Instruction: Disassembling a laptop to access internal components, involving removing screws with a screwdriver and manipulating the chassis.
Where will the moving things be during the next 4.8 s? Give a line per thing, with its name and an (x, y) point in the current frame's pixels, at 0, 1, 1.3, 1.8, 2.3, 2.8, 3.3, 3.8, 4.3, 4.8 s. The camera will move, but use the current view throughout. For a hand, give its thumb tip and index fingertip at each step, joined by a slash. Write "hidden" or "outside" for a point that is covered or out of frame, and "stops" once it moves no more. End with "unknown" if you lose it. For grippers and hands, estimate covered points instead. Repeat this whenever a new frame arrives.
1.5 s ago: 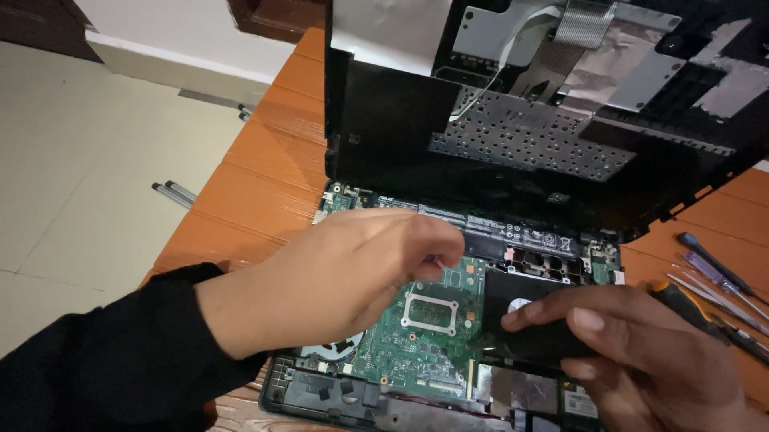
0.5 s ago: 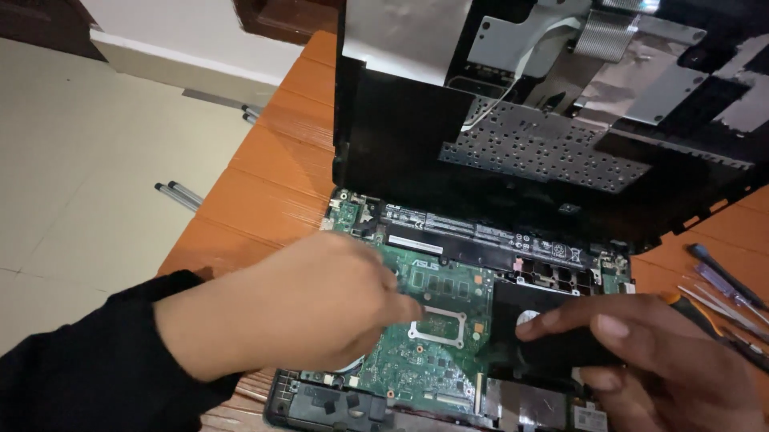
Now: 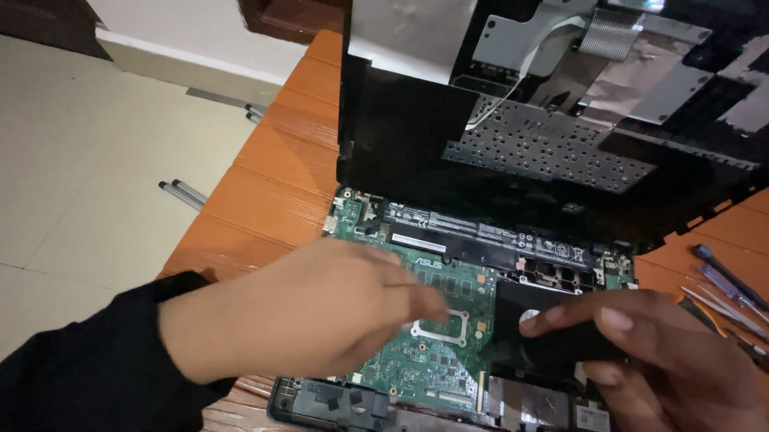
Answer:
black laptop keyboard top panel: (543, 113) (543, 113) (543, 113) (543, 113) (543, 113) (543, 113) (543, 113) (543, 113) (551, 113) (567, 191)
black-handled screwdriver: (567, 349) (566, 347) (567, 347) (566, 348) (573, 349) (581, 356) (581, 377) (567, 372) (548, 399) (516, 379)
small clear blue-handled screwdriver: hidden hidden hidden hidden (440, 292) (447, 301) (444, 334) (357, 212) (303, 113) outside
left hand: (394, 320)/(432, 317) (425, 312)/(475, 314) (425, 315)/(448, 335) (428, 322)/(478, 329) (421, 301)/(476, 271) (450, 308)/(491, 272) (437, 295)/(466, 297) (288, 178)/(357, 158) outside (344, 79)/(351, 65)
right hand: (600, 330)/(552, 320) (601, 306)/(549, 314) (605, 307)/(552, 314) (614, 309)/(584, 287) (568, 370)/(565, 310) (591, 361)/(588, 324) (612, 389)/(577, 352) (580, 392)/(613, 365) (535, 405)/(595, 405) (544, 383)/(479, 361)

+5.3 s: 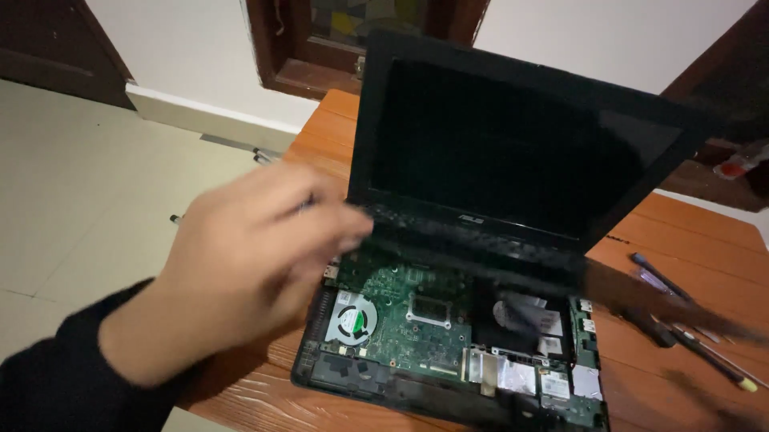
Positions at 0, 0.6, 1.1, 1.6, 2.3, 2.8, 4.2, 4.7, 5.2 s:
black laptop keyboard top panel: (505, 270) (461, 315) (460, 315) (459, 316) (459, 318) (470, 315) (515, 146) stops
black-handled screwdriver: hidden hidden hidden hidden hidden hidden (706, 165) (702, 333) (527, 320)
left hand: (328, 223)/(355, 230) (320, 378)/(335, 370) (328, 385)/(335, 367) (325, 399)/(333, 372) (322, 394)/(333, 373) (329, 371)/(331, 337) (397, 46)/(404, 21) (424, 107)/(416, 105) (427, 320)/(421, 298)
right hand: (636, 431)/(601, 380) outside/(560, 409) outside/(550, 405) outside/(562, 396) outside/(552, 417) outside/(615, 429) (716, 137)/(704, 80) (694, 346)/(685, 312) (527, 329)/(513, 305)

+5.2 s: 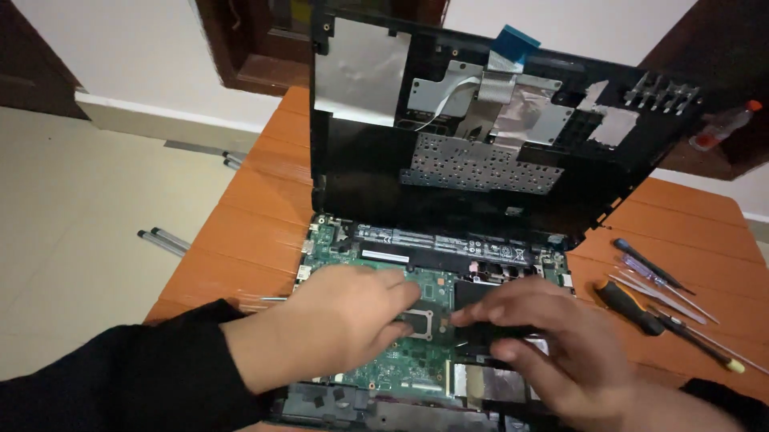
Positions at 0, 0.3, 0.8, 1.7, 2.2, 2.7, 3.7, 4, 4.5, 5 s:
black-handled screwdriver: (505, 334) (540, 341) (535, 347) (526, 344) (539, 335) (596, 390) (631, 406) (669, 390) (685, 399) (686, 393)
right hand: (505, 343)/(488, 318) (492, 386)/(476, 348) (522, 363)/(511, 345) (519, 368)/(508, 326) (502, 387)/(537, 337) (570, 414)/(559, 372) (602, 414)/(658, 410) (633, 399)/(671, 373) (658, 407)/(722, 384) (675, 406)/(719, 378)

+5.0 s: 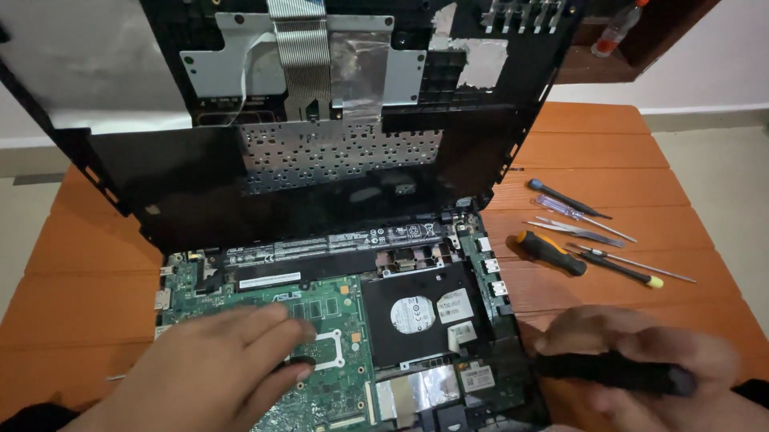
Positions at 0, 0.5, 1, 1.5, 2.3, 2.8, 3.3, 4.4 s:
black-handled screwdriver: (607, 371) (591, 321) (571, 318) (550, 344) (358, 353) (367, 398) (385, 389) (383, 391)
small clear blue-handled screwdriver: hidden hidden hidden (218, 409) (268, 355) (249, 348) (223, 380) hidden
left hand: (305, 370)/(308, 340) (304, 371)/(312, 339) (284, 364)/(325, 326) outside (268, 384)/(289, 325) (253, 370)/(274, 314) (221, 406)/(269, 361) (221, 401)/(269, 353)
right hand: (598, 385)/(637, 349) (596, 342)/(647, 304) (552, 333)/(531, 284) (528, 366)/(517, 337) (372, 362)/(332, 319) (387, 419)/(379, 384) (390, 411)/(383, 360) (386, 412)/(380, 369)

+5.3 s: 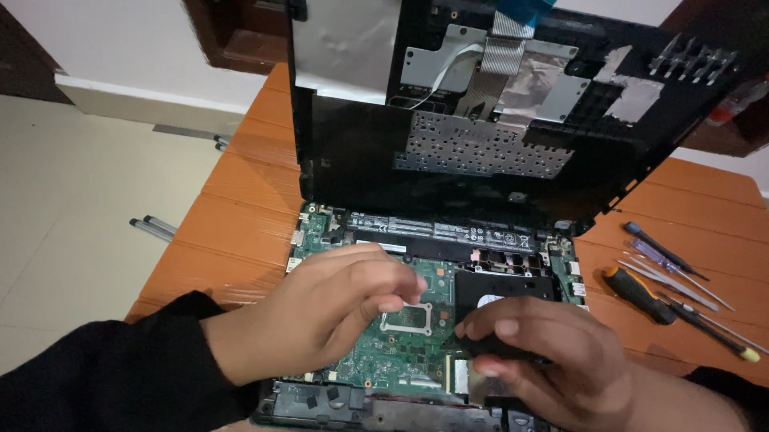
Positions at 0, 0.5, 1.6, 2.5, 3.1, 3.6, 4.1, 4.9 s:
black-handled screwdriver: (495, 348) (495, 350) (494, 351) (499, 336) (502, 336) (517, 374) (526, 362) (585, 336)
left hand: (392, 304)/(420, 283) (395, 305)/(426, 283) (399, 303)/(427, 287) (408, 309)/(436, 291) (411, 314)/(437, 293) (408, 310)/(435, 290) (407, 311)/(433, 289) (368, 265)/(363, 247)
right hand: (487, 372)/(502, 324) (488, 372)/(502, 327) (487, 373)/(503, 331) (497, 352)/(497, 307) (496, 358)/(503, 309) (512, 391)/(517, 350) (507, 378)/(504, 336) (538, 354)/(558, 258)

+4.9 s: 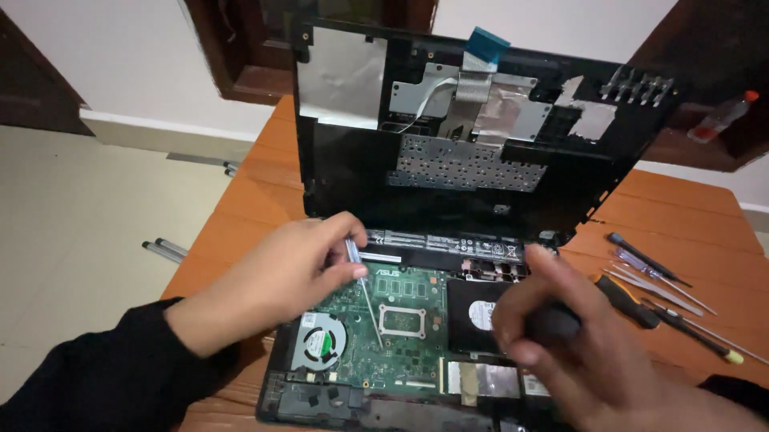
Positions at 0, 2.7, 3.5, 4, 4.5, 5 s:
black-handled screwdriver: (550, 324) hidden hidden (585, 292) (574, 293) (576, 289)
small clear blue-handled screwdriver: (362, 278) (361, 257) stops
left hand: (364, 272)/(360, 256) outside (447, 319)/(439, 288) (434, 336)/(452, 316) (434, 336)/(457, 321) (432, 337)/(457, 321)
right hand: (514, 344)/(523, 256) (443, 314)/(418, 269) (460, 321)/(449, 284) (568, 297)/(576, 261) (563, 299)/(554, 276) (551, 301)/(560, 273)

